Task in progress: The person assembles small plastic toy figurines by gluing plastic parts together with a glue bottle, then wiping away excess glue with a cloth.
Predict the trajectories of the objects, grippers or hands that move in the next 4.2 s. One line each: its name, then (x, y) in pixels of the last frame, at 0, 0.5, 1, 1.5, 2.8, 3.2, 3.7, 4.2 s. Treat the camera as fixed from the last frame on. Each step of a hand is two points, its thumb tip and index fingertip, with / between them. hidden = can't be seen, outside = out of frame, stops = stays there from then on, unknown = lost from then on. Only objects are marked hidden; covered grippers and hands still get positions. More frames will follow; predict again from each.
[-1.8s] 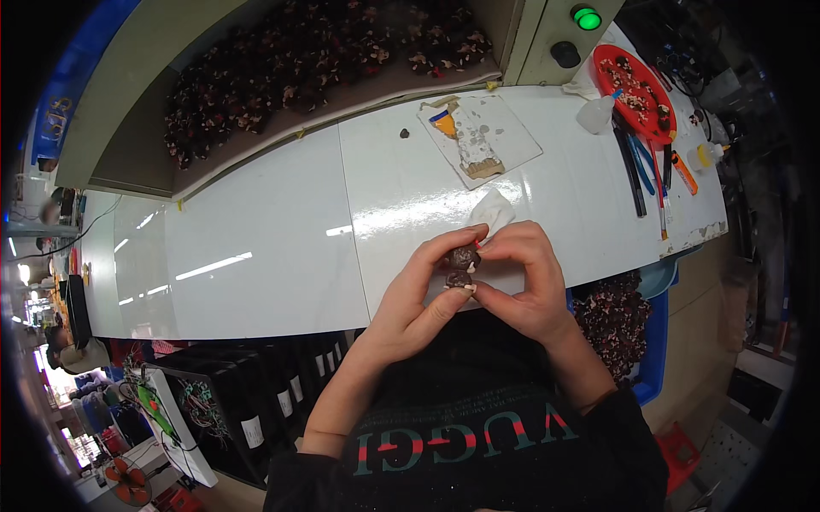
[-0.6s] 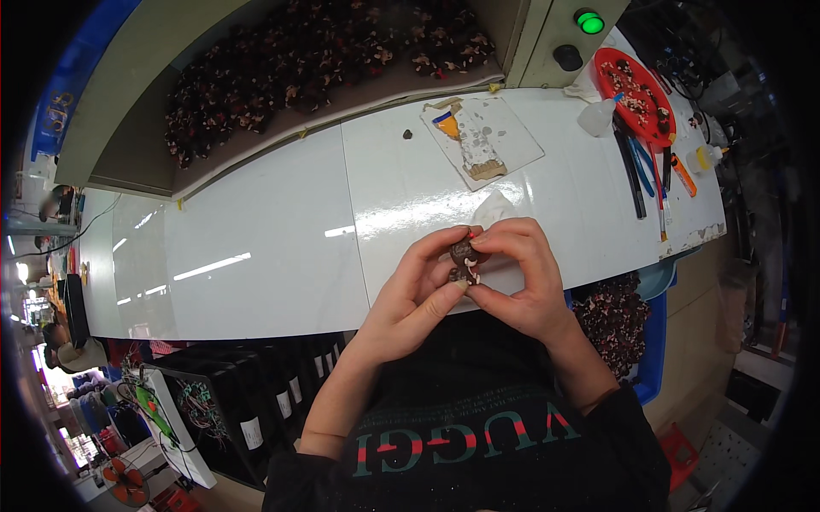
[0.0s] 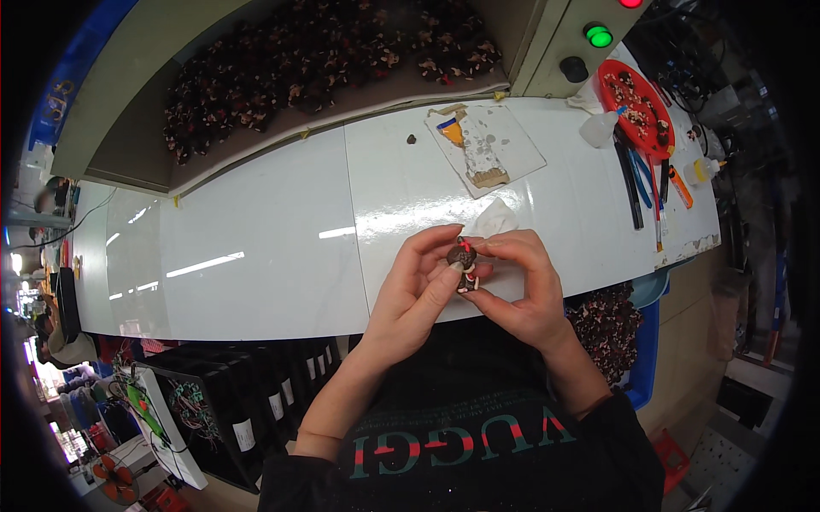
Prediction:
left hand: (455, 274)/(457, 227) (453, 266)/(465, 230) (454, 266)/(463, 232) (443, 261)/(465, 230) (444, 294)/(456, 272) (376, 21)/(367, 7) outside (411, 18)/(405, 16)
right hand: (470, 291)/(484, 244) (476, 287)/(496, 251) (478, 287)/(496, 262) (471, 294)/(497, 269) (620, 346)/(633, 317) (574, 293)/(581, 269) (543, 264)/(549, 254) (528, 263)/(534, 255)

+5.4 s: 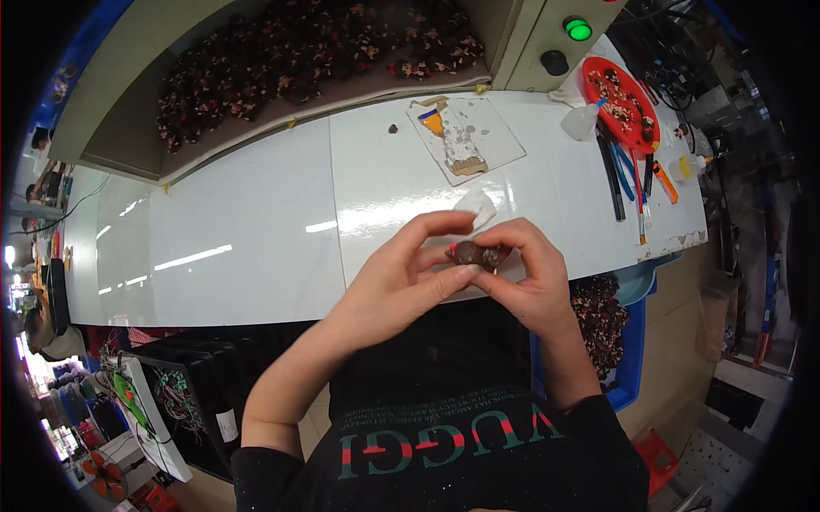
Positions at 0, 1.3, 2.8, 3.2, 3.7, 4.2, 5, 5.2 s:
small brown doll figurine with red bow: (475, 255) (445, 260) (450, 253) (437, 246) (442, 269) (442, 274) (449, 271) (450, 271)
glue bottle with yellow band and nozzle: (688, 166) (688, 166) (688, 166) (698, 170) (583, 244) (525, 257) (520, 252) (519, 253)
left hand: (472, 281)/(472, 216) (432, 270)/(451, 233) (452, 267)/(452, 232) (449, 265)/(447, 226) (445, 286)/(447, 251) (451, 294)/(449, 257) (458, 292)/(455, 253) (457, 291)/(455, 254)
right hand: (471, 277)/(483, 237) (442, 280)/(456, 248) (701, 173)/(719, 181) (688, 165)/(692, 162) (555, 272)/(578, 213) (532, 287)/(530, 227) (536, 282)/(534, 226) (538, 281)/(535, 227)

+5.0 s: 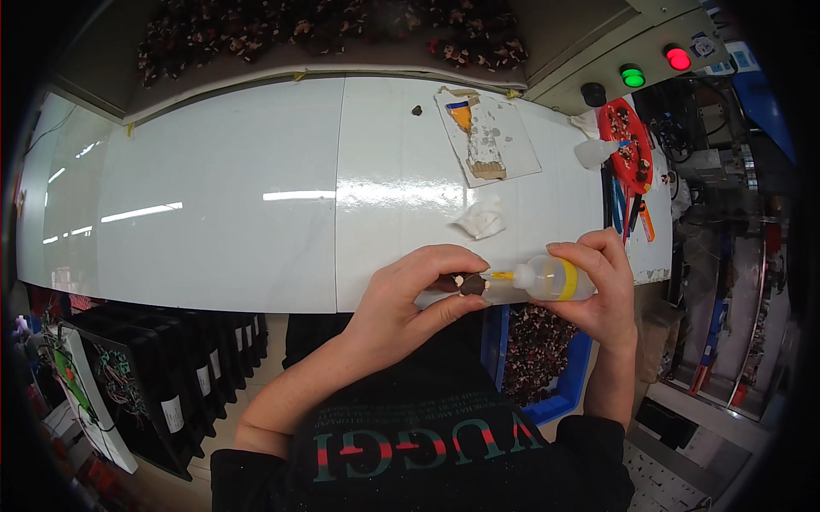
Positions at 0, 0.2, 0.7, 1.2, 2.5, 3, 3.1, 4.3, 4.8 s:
glue bottle with yellow band and nozzle: (551, 278) (553, 279) (685, 224) (676, 223) stops
left hand: (475, 307)/(479, 265) (474, 305)/(479, 266) (471, 301)/(476, 264) (478, 297)/(474, 253) (483, 294)/(474, 248) (483, 294)/(475, 254) (484, 293)/(474, 254) (482, 299)/(474, 260) (486, 296)/(477, 261)
right hand: (540, 300)/(556, 250) (541, 300)/(556, 251) (667, 221)/(672, 210) (663, 214)/(669, 216) (468, 283)/(495, 255) (466, 287)/(494, 258) stops

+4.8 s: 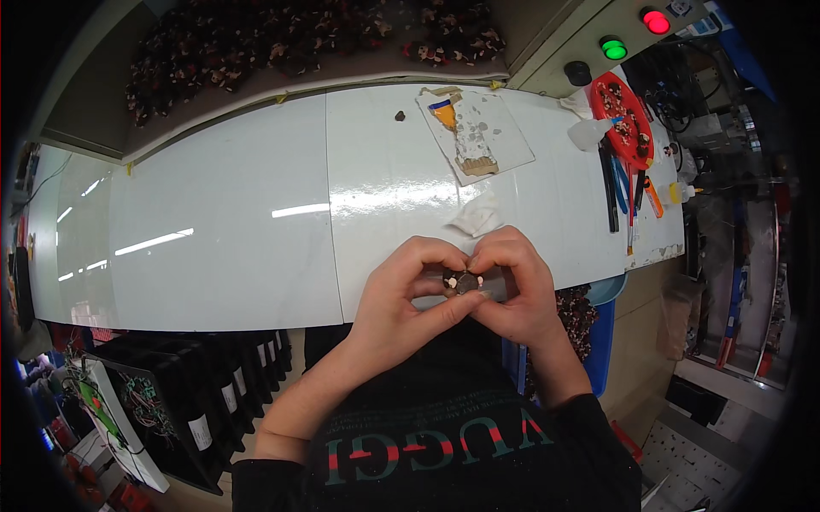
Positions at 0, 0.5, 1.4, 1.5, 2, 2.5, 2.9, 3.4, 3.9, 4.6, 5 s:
small brown doll figurine with red bow: (463, 282) (447, 286) (454, 287) (456, 287) (455, 288) (455, 289) (455, 289) (454, 289) (447, 290) (437, 293) (437, 292)
clear squeeze bottle with blue needle tip: (588, 133) (588, 133) (573, 274) (566, 275) (551, 271) (550, 272) (555, 272) (570, 267) (619, 135) (592, 133) (592, 133)
white wiping cloth: (477, 216) (477, 216) (477, 216) (477, 216) (477, 216) (477, 216) (477, 216) (477, 216) (477, 216) (477, 216) (460, 226)
left hand: (474, 298)/(461, 264) (458, 302)/(444, 271) (468, 305)/(450, 272) stops
right hand: (460, 294)/(476, 263) (636, 193)/(668, 177) (554, 316)/(568, 254) (549, 317)/(562, 256) (536, 314)/(549, 257) (533, 314)/(547, 258) (535, 316)/(549, 260) (547, 311)/(559, 247) (607, 138)/(614, 129) (607, 143)/(619, 142) (479, 240)/(475, 219)

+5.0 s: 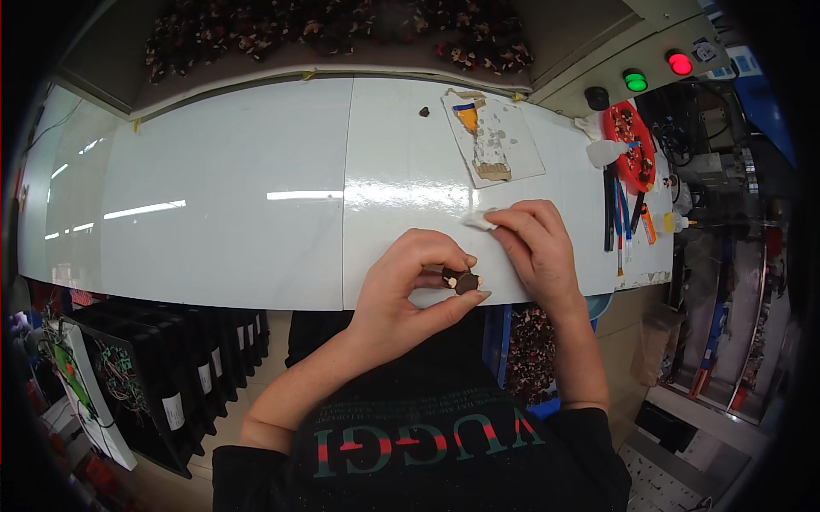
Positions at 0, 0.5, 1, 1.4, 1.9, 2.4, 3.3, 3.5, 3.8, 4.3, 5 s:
small brown doll figurine with red bow: (463, 280) (460, 281) (461, 286) (457, 289) (465, 289) (477, 284) (485, 280) (490, 279) (494, 281) (493, 280) (491, 259)
white wiping cloth: (482, 220) (501, 272) (507, 252) (485, 214) stops
left hand: (472, 300)/(460, 264) (472, 302)/(461, 269) (471, 305)/(461, 272) (467, 307)/(455, 276) (470, 305)/(465, 272) (482, 301)/(477, 268) (493, 299)/(487, 259) (497, 299)/(490, 259) (500, 300)/(495, 262) (501, 299)/(491, 261) (492, 288)/(483, 255)
right hand: (498, 236)/(498, 215) (526, 273)/(515, 257) (535, 266)/(516, 249) (507, 277)/(519, 257) (465, 292)/(484, 253) (470, 291)/(484, 259) (480, 290)/(493, 259) (482, 290)/(498, 258) (486, 290)/(502, 260) (487, 289)/(499, 257) (488, 272)/(498, 251)

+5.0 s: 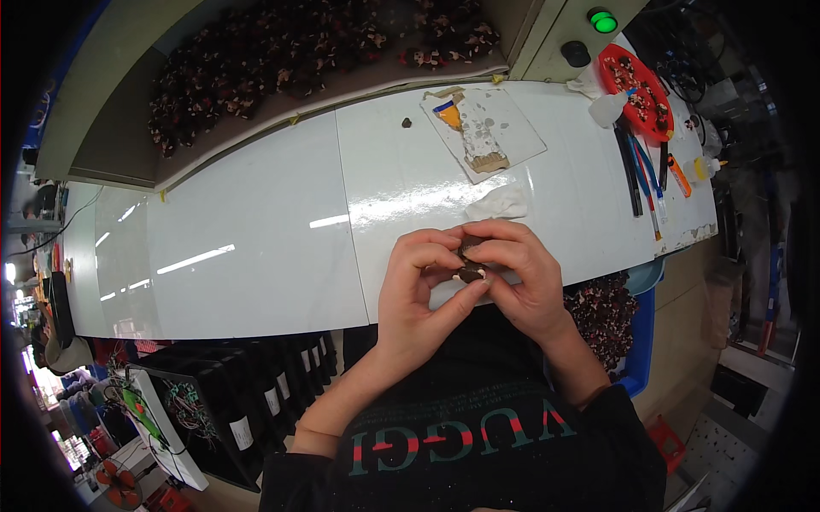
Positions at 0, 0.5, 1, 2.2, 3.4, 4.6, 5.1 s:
small brown doll figurine with red bow: (471, 260) (469, 252) (477, 253) (504, 269) (480, 282) (453, 294) (487, 276)
left hand: (479, 288)/(456, 258) (471, 284)/(449, 252) (472, 284)/(449, 249) (493, 289)/(491, 247) (466, 282)/(474, 249) (461, 315)/(466, 262) (492, 299)/(494, 242)
right hand: (478, 271)/(474, 251) (474, 261)/(488, 234) (487, 266)/(504, 237) (513, 280)/(512, 233) (489, 285)/(478, 253) (477, 289)/(458, 275) (511, 275)/(501, 260)

